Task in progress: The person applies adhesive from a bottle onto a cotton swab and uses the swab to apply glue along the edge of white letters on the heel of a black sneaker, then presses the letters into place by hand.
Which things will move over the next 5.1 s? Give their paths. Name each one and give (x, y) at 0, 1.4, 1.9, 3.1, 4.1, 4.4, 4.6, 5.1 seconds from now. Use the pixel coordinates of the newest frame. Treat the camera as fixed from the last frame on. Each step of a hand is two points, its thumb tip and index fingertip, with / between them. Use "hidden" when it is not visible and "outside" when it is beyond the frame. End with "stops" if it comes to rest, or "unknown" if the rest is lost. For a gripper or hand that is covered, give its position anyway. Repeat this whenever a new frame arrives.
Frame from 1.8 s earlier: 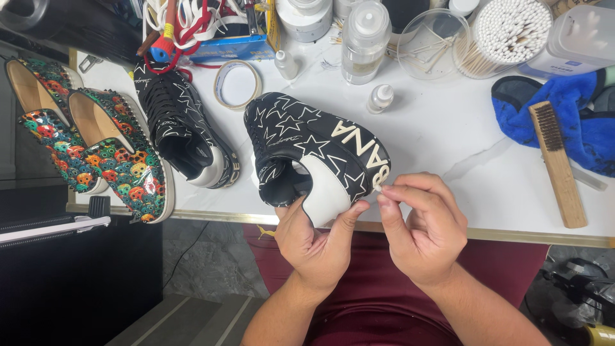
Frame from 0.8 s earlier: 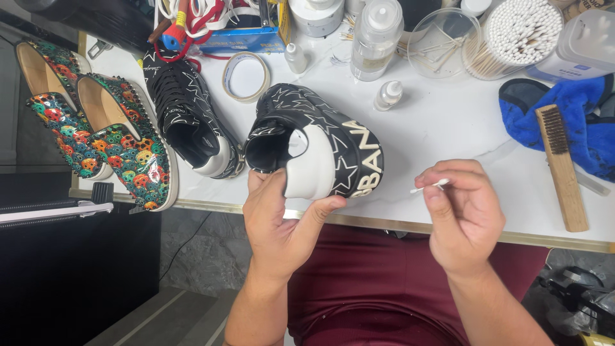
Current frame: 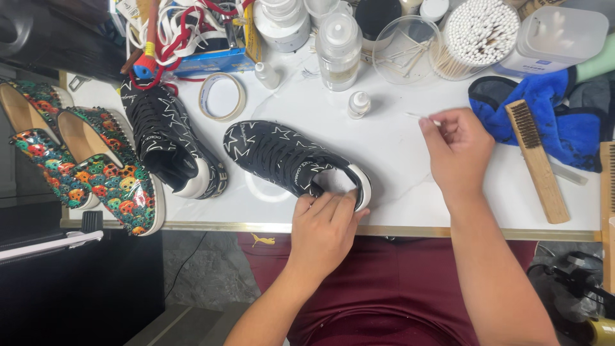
black star-patterned sneaker: (293, 163) (296, 158) (302, 163) (311, 161) stops
wooden cotton swab: (424, 118) (487, 107) (420, 114) (413, 114) (434, 110) stops
small clear glue bottle with nozzle: (358, 105) (358, 105) (358, 105) (361, 109) (376, 115) stops
left hand: (364, 208)/(355, 195) (340, 222)/(323, 221) (329, 202)/(298, 145) (365, 125)/(375, 95) (372, 132)/(374, 100) stops
right hand: (425, 121)/(433, 121) (496, 124)/(505, 115) (421, 119)/(425, 107) (413, 119)/(420, 114) (436, 111)/(439, 111) (433, 112)/(435, 112) stops

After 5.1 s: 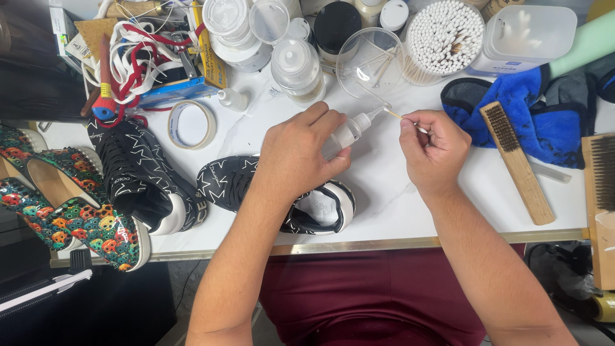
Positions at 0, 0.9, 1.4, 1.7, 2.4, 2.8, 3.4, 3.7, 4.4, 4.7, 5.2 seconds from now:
black star-patterned sneaker: (277, 195) (277, 195) (277, 195) (277, 195) (275, 218) (290, 218) (262, 180) stops
wooden cotton swab: (406, 120) (400, 118) (402, 106) (409, 105) (395, 118) (388, 120) (369, 177) (368, 175) (368, 179) (367, 182) (365, 173)
small clear glue bottle with nozzle: (350, 131) (346, 130) (324, 128) (329, 120) stops
left hand: (344, 153)/(340, 121) (342, 152)/(335, 123) (327, 147)/(317, 112) (332, 228)/(311, 210) (301, 236)/(259, 238) (334, 197)/(286, 204) (359, 150)/(322, 156) stops
right hand: (406, 120)/(407, 121) (403, 119)/(403, 120) (408, 117)/(408, 114) (412, 116)/(413, 113) (395, 127)/(401, 123) (389, 131)/(395, 125) (375, 179)/(376, 173) (375, 177)/(373, 170) (373, 180)/(368, 176) (373, 181)/(370, 177) (373, 176)/(369, 170)

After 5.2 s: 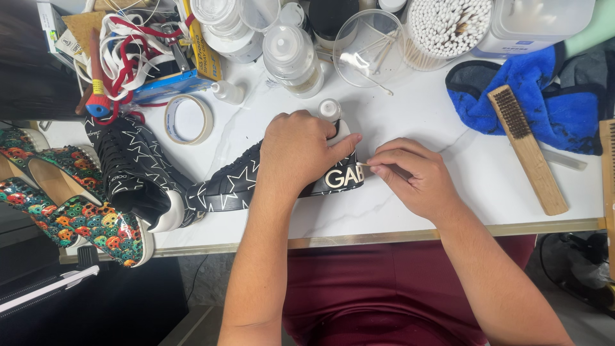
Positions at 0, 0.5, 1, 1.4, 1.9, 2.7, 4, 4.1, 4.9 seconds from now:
wooden cotton swab: (368, 164) (368, 165) (368, 162) (364, 159) (364, 159) (366, 159) (371, 168) (371, 166) (377, 182)
right hand: (376, 168)/(371, 162) (378, 165)/(375, 160) (379, 157)/(374, 154) (376, 153)/(368, 150) (374, 152)/(367, 150) (376, 153)/(369, 150) (377, 172)/(375, 168) (378, 172)/(375, 168) (380, 190)/(383, 188)

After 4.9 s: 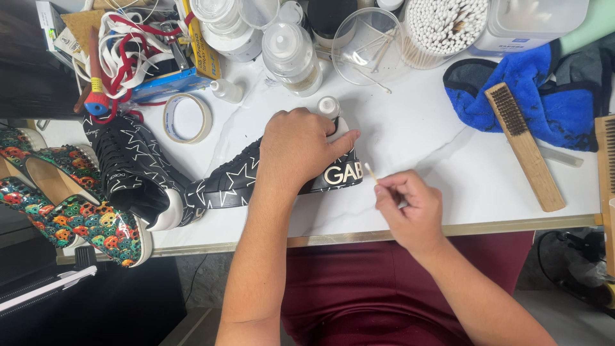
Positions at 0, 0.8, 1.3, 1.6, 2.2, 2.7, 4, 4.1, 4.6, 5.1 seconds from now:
black star-patterned sneaker: (266, 170) (264, 170) (285, 184) (297, 202) (280, 218) (282, 217) (288, 208) (289, 208) (291, 207) (294, 205)
wooden cotton swab: (375, 179) (367, 180) (392, 197) (372, 242) (356, 240) (362, 243) (362, 239) (364, 242) (365, 240) (368, 234)
left hand: (357, 135)/(321, 145) (356, 137)/(321, 145) (342, 163)/(303, 168) (326, 204)/(272, 201) (327, 211)/(288, 217) (329, 209)/(287, 216) (335, 195)/(289, 208) (334, 194)/(291, 208) (340, 193)/(301, 204) (346, 195)/(303, 205)
right hand: (378, 187)/(381, 185) (371, 192)/(373, 191) (397, 197)/(389, 190) (383, 234)/(380, 227) (361, 257)/(329, 255) (364, 253)/(339, 254) (369, 239)/(365, 240) (370, 240)/(371, 239) (371, 240)/(373, 237) (373, 239)/(373, 233)

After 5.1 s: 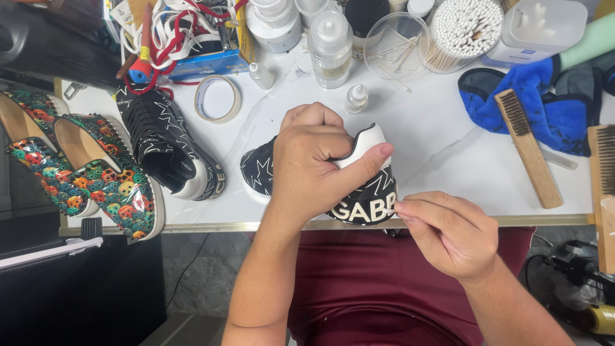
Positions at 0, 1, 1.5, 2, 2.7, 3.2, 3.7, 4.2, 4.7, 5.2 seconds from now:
black star-patterned sneaker: (327, 177) (332, 169) (332, 167) (331, 171) (300, 170) (301, 173) (304, 161) stops
wooden cotton swab: (398, 204) (402, 213) (393, 214) (402, 203) (410, 197) (427, 148) (419, 105) (422, 93) stops
small clear glue bottle with nozzle: (357, 98) (357, 98) (357, 98) (357, 98) (357, 98) (357, 98) (364, 90) (381, 82) (386, 86) (385, 88)
left hand: (389, 157)/(344, 168) (399, 145)/(357, 162) (401, 142)/(358, 161) (403, 146)/(361, 161) (397, 139)/(360, 156) (389, 137)/(363, 142) (367, 109)/(358, 80) (385, 95)/(385, 49) (393, 109)/(379, 62) (384, 109)/(378, 74)
right hand: (401, 210)/(404, 202) (405, 213)/(410, 204) (400, 216)/(405, 207) (406, 204)/(407, 197) (417, 191)/(413, 186) (427, 152)/(427, 147) (419, 117)/(422, 103) (431, 101)/(432, 98) stops

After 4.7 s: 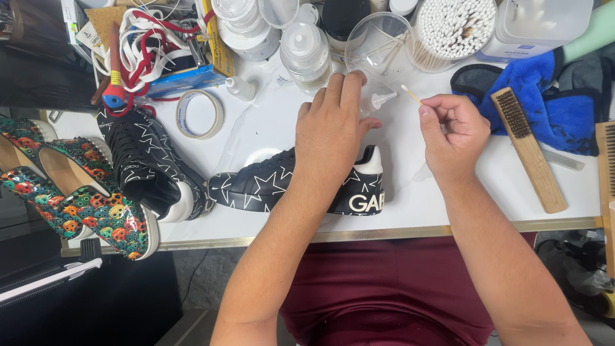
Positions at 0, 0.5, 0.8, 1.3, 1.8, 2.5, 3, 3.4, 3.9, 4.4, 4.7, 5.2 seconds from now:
black star-patterned sneaker: (288, 184) (288, 184) (288, 184) (288, 184) (288, 184) (288, 184) (294, 183) (297, 194) (304, 192) (303, 179) stops
wooden cotton swab: (416, 99) (415, 99) (410, 102) (409, 102) (409, 102) (418, 97) (432, 145) (402, 219) (385, 208) (413, 168) (397, 177) (394, 171)
small clear glue bottle with nozzle: (371, 101) (371, 101) (371, 99) (370, 101) (371, 102) (352, 93) stops
left hand: (380, 124)/(361, 77) (371, 123)/(362, 87) (369, 122)/(359, 84) (371, 123)/(361, 88) (372, 123)/(361, 88) (363, 111)/(344, 78) (369, 228)/(358, 152) (346, 238)/(326, 173) (362, 219)/(340, 157) (376, 192)/(365, 132) stops
right hand: (425, 108)/(427, 106) (424, 107)/(425, 107) (420, 110)/(420, 111) (418, 110)/(419, 110) (420, 107)/(418, 109) (429, 106)/(432, 106) (436, 153)/(434, 142) (412, 221)/(415, 212) (389, 209)/(393, 204) (416, 173)/(415, 166) (404, 180)/(406, 172) (398, 178)/(398, 171)

